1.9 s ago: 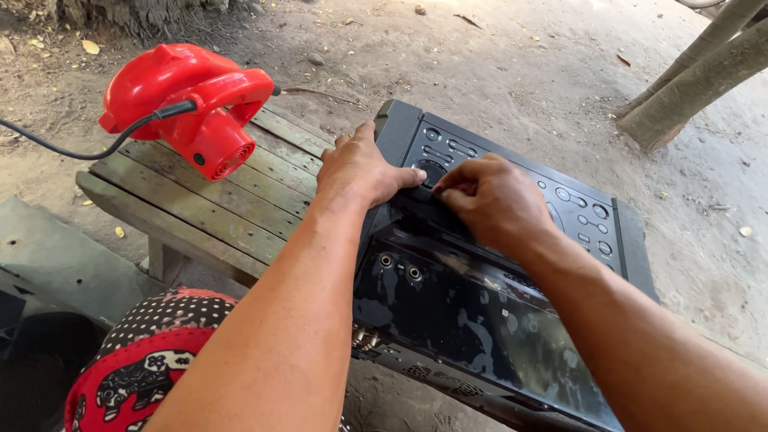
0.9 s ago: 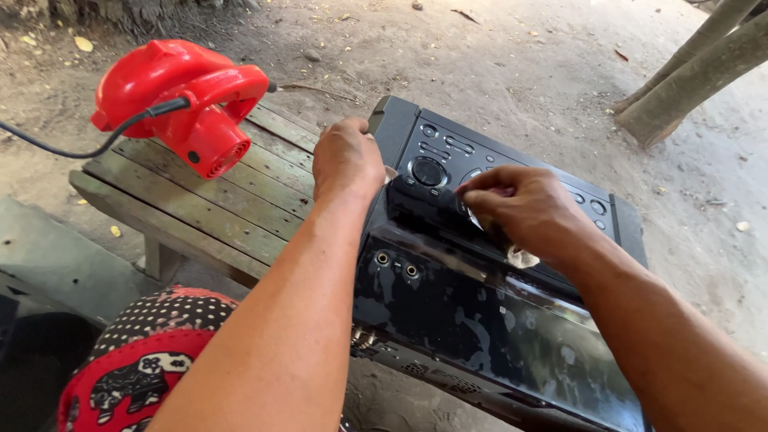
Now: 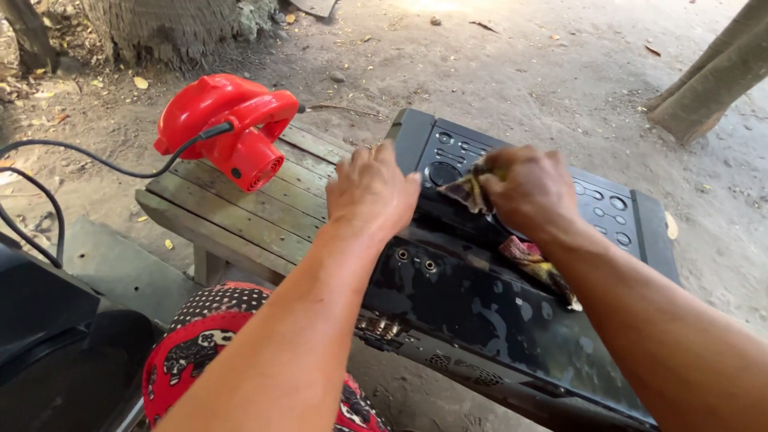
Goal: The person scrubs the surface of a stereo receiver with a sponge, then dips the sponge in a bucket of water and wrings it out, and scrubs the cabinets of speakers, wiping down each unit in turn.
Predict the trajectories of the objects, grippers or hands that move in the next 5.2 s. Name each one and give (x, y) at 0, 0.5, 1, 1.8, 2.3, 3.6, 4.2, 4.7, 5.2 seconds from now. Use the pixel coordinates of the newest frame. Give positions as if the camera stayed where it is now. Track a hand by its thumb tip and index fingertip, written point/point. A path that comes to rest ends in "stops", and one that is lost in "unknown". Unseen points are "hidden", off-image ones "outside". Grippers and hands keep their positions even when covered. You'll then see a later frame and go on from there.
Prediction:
worn yellow-brown sponge: (469, 188) (422, 173) (427, 180) (433, 194) (424, 161) (453, 226) stops
pink, yellow and white rag: (539, 269) (539, 269) (539, 269) (539, 269) (539, 269) (518, 252) (516, 235) (485, 196) (486, 182)
left hand: (419, 177)/(382, 145) (413, 192)/(372, 151) (414, 194)/(375, 152) (410, 200)/(375, 153) (410, 179)/(379, 154) (420, 191)/(382, 153) (424, 184)/(404, 158) (419, 179)/(415, 159) (431, 187)/(417, 155)
right hand: (483, 180)/(486, 157) (443, 175)/(430, 147) (441, 187)/(436, 157) (445, 200)/(449, 163) (427, 172)/(435, 140) (530, 232)/(534, 233) (501, 181)/(512, 186) (437, 151)/(444, 145) (436, 147)/(442, 148)

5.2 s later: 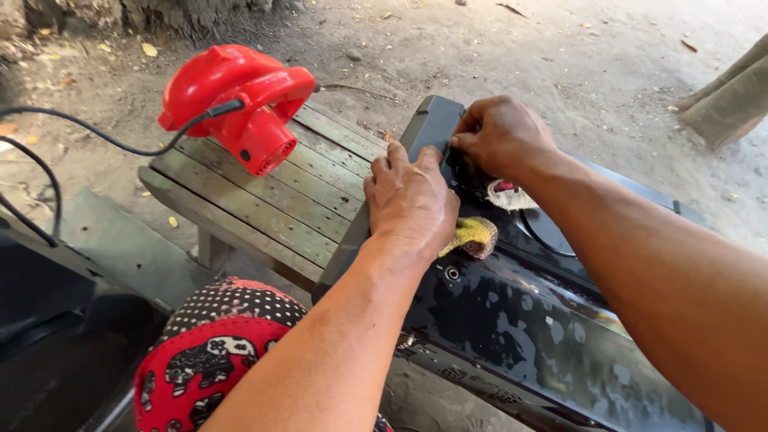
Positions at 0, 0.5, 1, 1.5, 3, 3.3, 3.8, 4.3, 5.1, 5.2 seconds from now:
worn yellow-brown sponge: (473, 236) (473, 236) (473, 236) (473, 236) (466, 149) (455, 146) (461, 136) (454, 146) (459, 152) (462, 145)
pink, yellow and white rag: (506, 192) (512, 201) (511, 193) (553, 257) (548, 250) stops
left hand: (444, 189)/(431, 153) (445, 195)/(430, 158) (440, 195)/(430, 157) (432, 183)/(430, 159) (436, 193)/(428, 161) (440, 193)/(426, 160) (437, 194)/(419, 159) (441, 194)/(422, 156) (412, 181)/(395, 157) (414, 181)/(396, 161)
right hand: (452, 145)/(459, 147) (449, 152)/(458, 149) (450, 149)/(461, 148) (503, 194)/(509, 188) (457, 153)/(454, 149) (450, 153)/(449, 142) (453, 154)/(460, 135) (448, 155)/(452, 138) (453, 158)/(456, 139) (455, 158)/(459, 137)

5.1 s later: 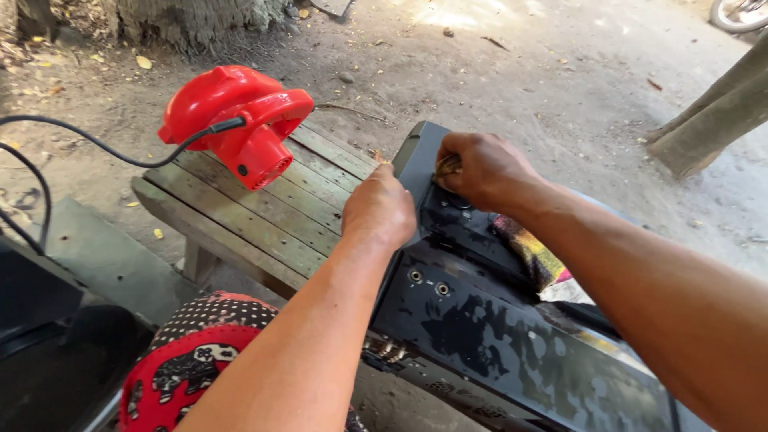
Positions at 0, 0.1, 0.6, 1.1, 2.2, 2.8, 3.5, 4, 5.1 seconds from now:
worn yellow-brown sponge: (448, 169) (451, 163) (452, 154) (449, 163) (453, 168) (449, 163) (448, 190) (446, 192) (464, 258)
right hand: (442, 175)/(444, 158) (444, 175)/(448, 156) (444, 175)/(450, 156) (444, 175)/(447, 158) (449, 177)/(451, 158) (439, 182)/(444, 165) (443, 195)/(449, 187) (445, 196)/(438, 188) (469, 266)/(459, 253)

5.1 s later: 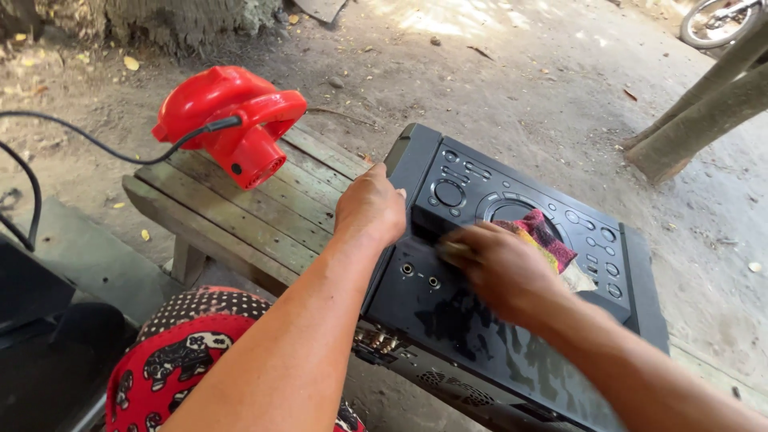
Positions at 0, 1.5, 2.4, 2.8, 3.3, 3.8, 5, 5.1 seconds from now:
worn yellow-brown sponge: (454, 251) (542, 294) (588, 338) (673, 376) (629, 348) (509, 366) (613, 343) (553, 310)
pink, yellow and white rag: (544, 245) (544, 245) (544, 245) (544, 245) (544, 245) (544, 245) (544, 245) (549, 276)
left hand: (401, 192)/(378, 169) (385, 202)/(371, 174) (448, 312)/(447, 285) (490, 355)/(489, 322) (530, 374)/(529, 343) (506, 331)/(518, 310) (605, 317)/(606, 304) (550, 285)/(531, 256)
right hand: (459, 257)/(449, 246) (549, 307)/(557, 298) (603, 353)/(602, 350) (681, 381)/(696, 367) (633, 355)/(639, 341) (541, 368)/(531, 338) (654, 367)/(649, 355) (630, 356)/(628, 342)

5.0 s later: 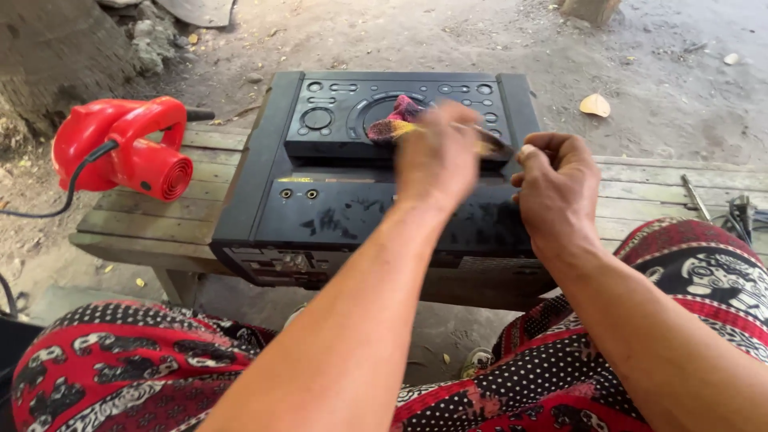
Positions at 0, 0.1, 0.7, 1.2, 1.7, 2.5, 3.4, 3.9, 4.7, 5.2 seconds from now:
worn yellow-brown sponge: (490, 144) (440, 145) (518, 171) (465, 191) (469, 183) (475, 172) hidden hidden hidden hidden
pink, yellow and white rag: (402, 122) (434, 122) (581, 140) (619, 266) stops
left hand: (469, 123)/(474, 116) (423, 123)/(405, 109) (515, 149)/(498, 130) (455, 184)/(461, 167) (507, 170)/(499, 167) (472, 169)/(467, 171) (484, 218)/(478, 213) (525, 223)/(523, 222) (336, 221)/(337, 230) (293, 206)/(292, 209)
right hand: (524, 145)/(524, 140) (501, 146)/(504, 139) (592, 135)/(587, 134) (572, 175)/(576, 171) (541, 187)/(537, 179) (551, 189)/(548, 185) (561, 184)/(561, 183) (577, 179)/(568, 175) (594, 185)/(592, 184) (603, 184)/(601, 181)

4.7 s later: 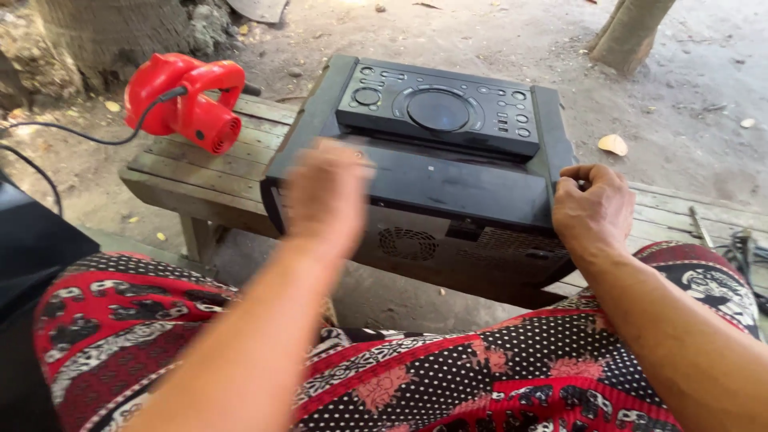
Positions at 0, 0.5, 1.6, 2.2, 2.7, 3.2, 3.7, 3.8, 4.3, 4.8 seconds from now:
worn yellow-brown sponge: hidden hidden (521, 207) (517, 185) (541, 217) (496, 229) (483, 230) (536, 235) (525, 240) (517, 224)
left hand: (356, 170)/(355, 178) (326, 151)/(324, 154) (474, 220)/(470, 185) (466, 221)/(463, 187) (411, 198)/(407, 171) (412, 196)/(407, 169) (411, 198)/(408, 173) (414, 197)/(411, 171) (436, 206)/(413, 165) (437, 202)/(414, 164)
right hand: (564, 181)/(563, 182) (570, 180)/(570, 179) (518, 212)/(519, 206) (510, 189)/(517, 183) (531, 230)/(530, 223) (486, 236)/(490, 220) (472, 242)/(481, 216) (522, 249)/(534, 233) (506, 255)/(524, 231) (501, 230)/(509, 223)

